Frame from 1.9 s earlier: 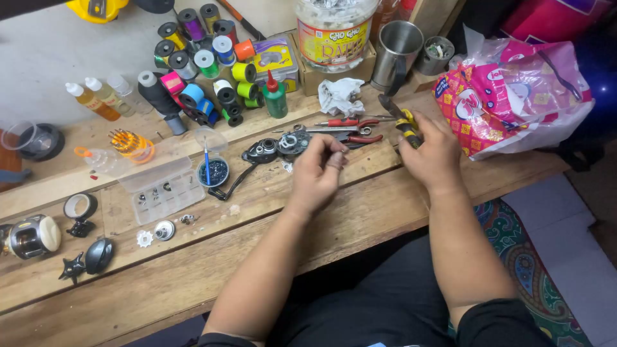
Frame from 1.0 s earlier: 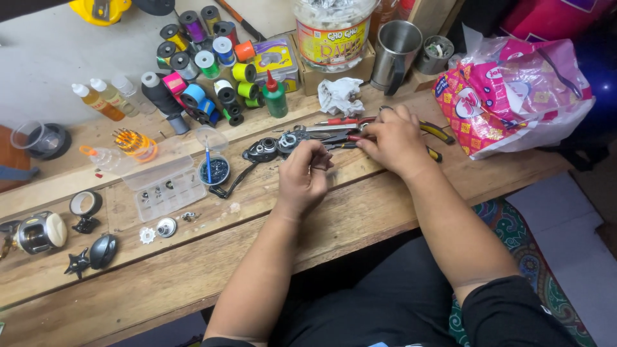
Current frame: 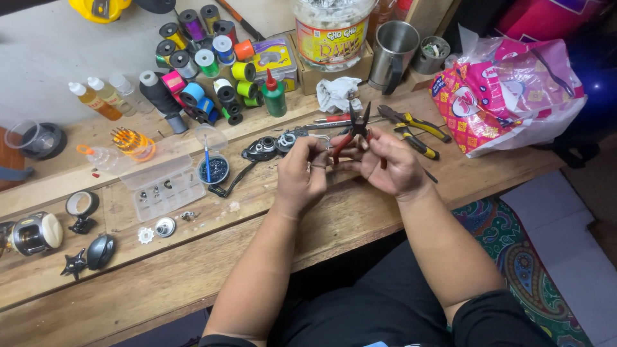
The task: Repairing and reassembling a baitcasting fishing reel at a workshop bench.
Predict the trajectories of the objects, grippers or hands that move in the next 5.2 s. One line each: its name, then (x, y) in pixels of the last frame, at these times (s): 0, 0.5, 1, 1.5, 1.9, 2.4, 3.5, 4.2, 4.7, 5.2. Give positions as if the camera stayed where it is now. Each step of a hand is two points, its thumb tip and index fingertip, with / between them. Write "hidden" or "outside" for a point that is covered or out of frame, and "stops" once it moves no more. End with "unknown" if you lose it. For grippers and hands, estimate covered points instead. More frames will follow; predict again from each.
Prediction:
red-handled pliers: (358, 137) (349, 131) (344, 147) (341, 149) (347, 152) (354, 150) stops
right hand: (372, 139)/(369, 147) (351, 145)/(340, 137) (343, 149)/(337, 131) (340, 154)/(334, 140) (341, 154)/(336, 147) (340, 149)/(347, 147) (352, 149)/(348, 139) (337, 149)/(349, 145) (336, 149)/(348, 146) (338, 150)/(348, 151)

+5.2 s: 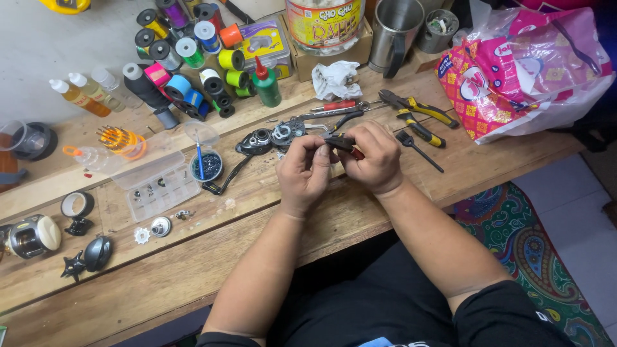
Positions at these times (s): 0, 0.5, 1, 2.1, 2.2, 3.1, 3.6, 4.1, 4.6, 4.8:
small thin wire spring: (325, 140) (325, 145) (327, 143) (325, 148) (325, 148) (329, 149) (331, 150) (333, 153) (333, 151) (333, 148)
left hand: (322, 146)/(324, 144) (322, 147)/(326, 148) (322, 148)/(326, 151) (320, 150)/(324, 153) (320, 150)/(323, 153) (323, 151)/(325, 158) (327, 153)/(327, 156) (328, 154)/(330, 157) (332, 155)/(332, 150) (329, 151)/(331, 150)
right hand: (335, 140)/(345, 141) (339, 140)/(344, 144) (335, 140)/(337, 135) (334, 142)/(335, 132) (332, 144)/(335, 132) (337, 151)/(344, 156) (336, 147)/(339, 141) (334, 150)/(340, 148) (334, 155)/(346, 154) (335, 148)/(348, 151)

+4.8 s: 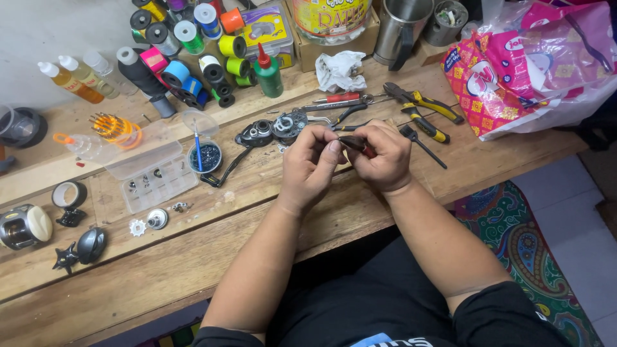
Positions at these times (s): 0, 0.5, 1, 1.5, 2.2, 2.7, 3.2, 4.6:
yellow and black cutting pliers: (420, 109) (420, 109) (420, 109) (420, 109) (420, 109) (420, 109) (420, 109) (351, 150)
red-handled pliers: (360, 147) (359, 145) (358, 146) (357, 147) (356, 146) (369, 145) (367, 141) (383, 134)
small thin wire spring: (338, 139) (339, 137) (337, 137) (336, 137) (335, 135) hidden hidden (322, 129)
left hand: (334, 143)/(335, 141) (334, 140)/(336, 142) (333, 140)/(336, 144) (334, 141)/(336, 144) (331, 139)/(332, 141) (329, 134)/(332, 133) (338, 137)/(344, 140) (314, 131)/(317, 132)
right hand: (339, 139)/(353, 143) (339, 136)/(347, 133) (341, 140)/(347, 142) (343, 146)/(347, 148) (344, 147)/(345, 146) (362, 147)/(367, 129) (371, 132)/(377, 119) (351, 166)/(334, 130)

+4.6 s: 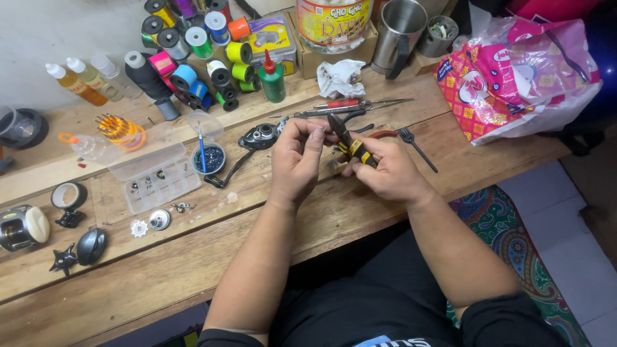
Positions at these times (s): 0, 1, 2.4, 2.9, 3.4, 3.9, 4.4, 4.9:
yellow and black cutting pliers: (355, 147) (357, 152) (359, 151) (359, 152) (358, 152) (363, 150) (375, 140) (411, 110)
small thin wire spring: (326, 129) (329, 131) (331, 132) (333, 134) (332, 135) (341, 139) (338, 136) hidden
left hand: (319, 130)/(321, 132) (323, 131)/(326, 134) (326, 134)/(328, 138) (327, 135)/(328, 138) (329, 135)/(331, 139) (335, 140)/(337, 144) (329, 137)/(332, 138) (332, 139)/(335, 139)
right hand: (352, 166)/(336, 131) (350, 167)/(340, 138) (351, 165)/(342, 139) (351, 166)/(344, 142) (355, 167)/(349, 150) (357, 162)/(359, 148) (363, 143)/(371, 133) (403, 124)/(422, 108)

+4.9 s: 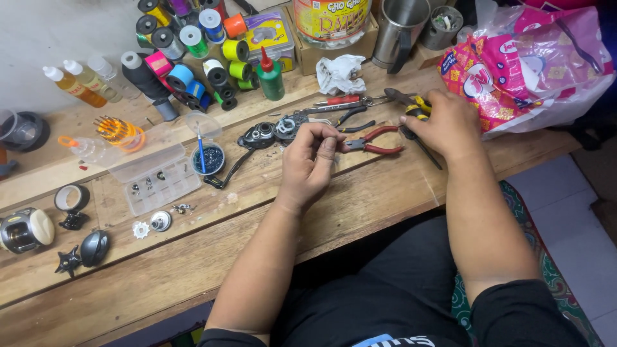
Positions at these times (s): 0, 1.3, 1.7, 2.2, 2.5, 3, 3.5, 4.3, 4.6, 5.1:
yellow and black cutting pliers: (413, 105) (423, 114) stops
red-handled pliers: (369, 143) (379, 128) (361, 135) (344, 137) (344, 137) (349, 137) (368, 141) (358, 141) (359, 141) (365, 149)
small thin wire spring: hidden hidden (328, 131) (333, 134) (335, 135) (334, 135) (342, 143) (341, 142) (341, 143) (346, 151)
left hand: (330, 138)/(333, 138) (328, 134)/(329, 137) (320, 129)/(322, 133) (326, 135)/(326, 138) (329, 137)/(328, 139) (327, 137)/(328, 139) (336, 142)/(336, 144) (333, 141)/(334, 143) (334, 142)/(335, 143) (337, 148)/(338, 139)
right hand: (405, 119)/(425, 102) (380, 132)/(374, 122) (349, 139)/(352, 125) (344, 140)/(340, 129) (345, 142)/(339, 131) (341, 143)/(337, 133) (349, 139)/(357, 140) (345, 143)/(347, 142) (345, 143)/(347, 142) (346, 158)/(353, 166)

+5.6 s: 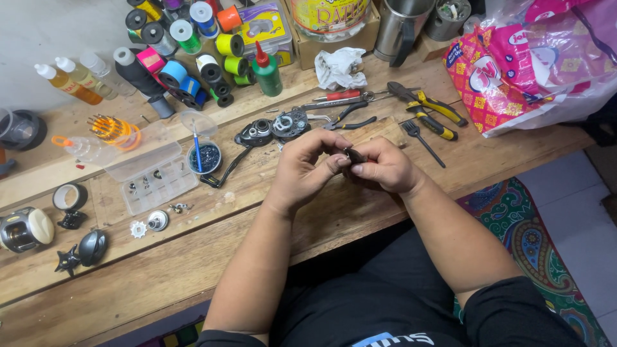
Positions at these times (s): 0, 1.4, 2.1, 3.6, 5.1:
red-handled pliers: (355, 157) (356, 167) (357, 165) (376, 136) (375, 139)
left hand: (349, 156)/(346, 146) (351, 167)/(345, 161) (347, 156)/(344, 154) (354, 157)/(354, 150) (345, 154)/(345, 151)
right hand: (348, 168)/(358, 177) (344, 177)/(353, 183) (344, 170)/(352, 175) (352, 147)/(351, 148) (355, 141)/(350, 140)

